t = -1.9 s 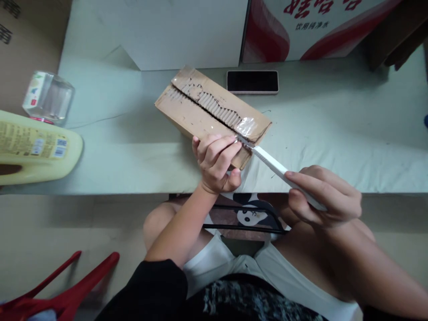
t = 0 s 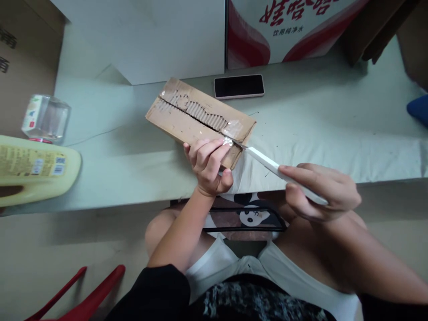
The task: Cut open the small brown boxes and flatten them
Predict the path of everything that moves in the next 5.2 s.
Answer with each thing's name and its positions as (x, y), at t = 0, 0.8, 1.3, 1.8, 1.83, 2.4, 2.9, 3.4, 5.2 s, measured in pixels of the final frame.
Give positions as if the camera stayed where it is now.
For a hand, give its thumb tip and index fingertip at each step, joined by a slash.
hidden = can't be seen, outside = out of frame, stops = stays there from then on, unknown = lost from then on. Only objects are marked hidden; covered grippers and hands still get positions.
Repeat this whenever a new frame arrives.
white utility knife: (276, 169) (266, 163) (274, 165) (336, 150) (343, 133) (289, 129) (275, 131) stops
small brown cardboard box: (201, 121) (201, 121) (201, 122) (201, 121) (201, 121) (202, 121) (205, 121) (191, 122) (220, 135)
left hand: (229, 174)/(229, 146) (229, 173)/(229, 146) (229, 172)/(227, 146) (228, 172)/(232, 145) (228, 171)/(231, 144) (225, 163)/(230, 144) (219, 164)/(225, 143) (150, 156)/(166, 128) (161, 138)/(171, 139)
right hand: (287, 179)/(275, 170) (278, 177)/(267, 169) (279, 174)/(266, 166) (348, 172)/(347, 145) (347, 166)/(351, 139) (273, 147)/(279, 134) (252, 152)/(248, 139) (236, 162)/(234, 155) (255, 139)/(256, 144)

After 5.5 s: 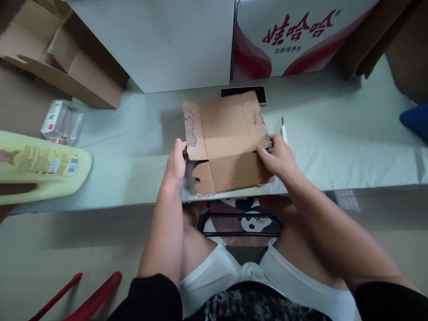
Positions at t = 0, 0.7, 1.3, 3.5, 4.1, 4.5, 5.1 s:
small brown cardboard box: (226, 141) (220, 147) (210, 129) (404, 1) hidden hidden hidden
small brown cardboard box: (70, 55) (70, 55) (70, 55) (70, 55) (70, 55) (59, 59) (137, 116)
right hand: (257, 147)/(263, 142) (257, 151)/(253, 151) (283, 126)/(269, 136) (372, 89)/(377, 85) (183, 104)/(177, 98) (74, 84)/(57, 68) (156, 121)/(160, 100)

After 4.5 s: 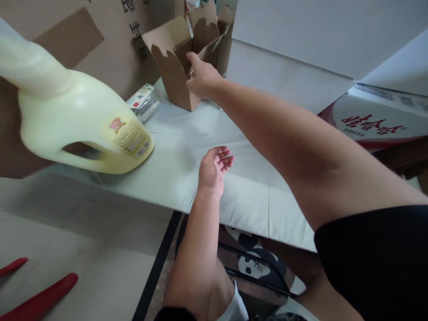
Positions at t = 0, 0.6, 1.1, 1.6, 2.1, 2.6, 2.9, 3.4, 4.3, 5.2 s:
white utility knife: (342, 197) (342, 197) (342, 197) (342, 197) (342, 197) (342, 197) (342, 197) (342, 197) (336, 198) (376, 238)
small brown cardboard box: (184, 61) (236, 131) (312, 180) (309, 181) (307, 183) (288, 143) (301, 145) (316, 162) (268, 172) (286, 174)
left hand: (219, 147)/(224, 149) (183, 155)/(181, 150) (278, 160)/(280, 158) (288, 153)/(277, 146) (280, 154)/(287, 154) (253, 143)/(248, 144) (269, 147)/(264, 157) (287, 186)/(270, 194) (266, 152)/(251, 139) (273, 159)/(263, 147)
right hand: (191, 84)/(185, 67) (279, 149)/(279, 132) (342, 196)/(363, 175) (353, 198)/(339, 188) (350, 200)/(334, 194) (330, 195)/(307, 181) (319, 206)/(315, 177) (370, 213)/(357, 191) (333, 207)/(336, 195) (388, 258)/(390, 258)

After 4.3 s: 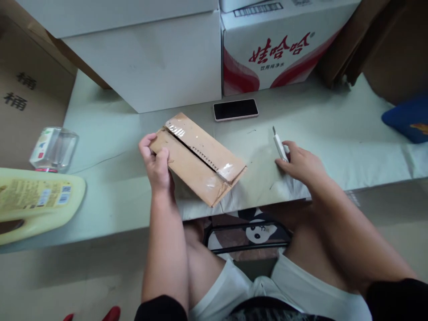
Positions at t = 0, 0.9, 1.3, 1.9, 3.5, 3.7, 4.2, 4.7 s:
white utility knife: (280, 148) (278, 185) (283, 188) (282, 191) (283, 141) stops
small brown cardboard box: (197, 159) (211, 153) (212, 153) (212, 152) (212, 152) (217, 154) (197, 146) (255, 141)
left hand: (165, 146)/(153, 138) (176, 149)/(163, 142) (177, 148)/(164, 142) (175, 149)/(164, 142) (177, 148)/(165, 141) (184, 150)/(173, 140) unknown
right hand: (279, 159)/(282, 144) (292, 200)/(289, 201) (288, 206)/(279, 194) (280, 201)/(274, 190) (275, 155)/(273, 147) (271, 158)/(273, 148) (254, 182)/(242, 160) (304, 159)/(274, 144)

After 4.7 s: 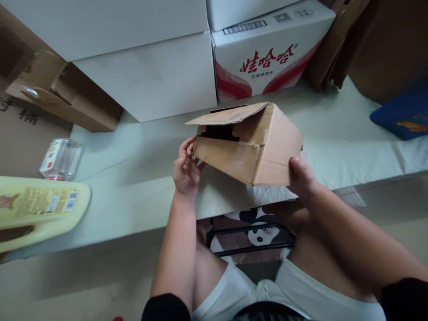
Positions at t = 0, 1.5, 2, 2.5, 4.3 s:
small brown cardboard box: (247, 144) (239, 154) (221, 156) (219, 148) (365, 18)
left hand: (184, 153)/(194, 140) (204, 163)/(198, 152) unknown
right hand: (293, 159)/(267, 147) (287, 145)/(281, 156) (279, 142)/(274, 146) (269, 147)/(266, 145) unknown

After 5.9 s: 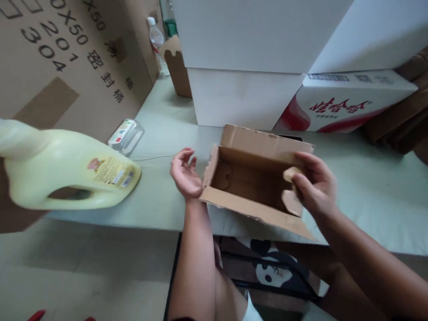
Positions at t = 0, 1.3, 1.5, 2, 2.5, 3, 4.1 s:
small brown cardboard box: hidden (303, 168) (305, 145) (326, 155) (334, 167) (350, 167) (337, 165)
left hand: (171, 160)/(185, 157) (231, 150)/(232, 148) (242, 156)/(244, 157) (276, 178)/(273, 194) (306, 197)/(303, 189) (307, 197)/(313, 177) (310, 192)/(311, 189)

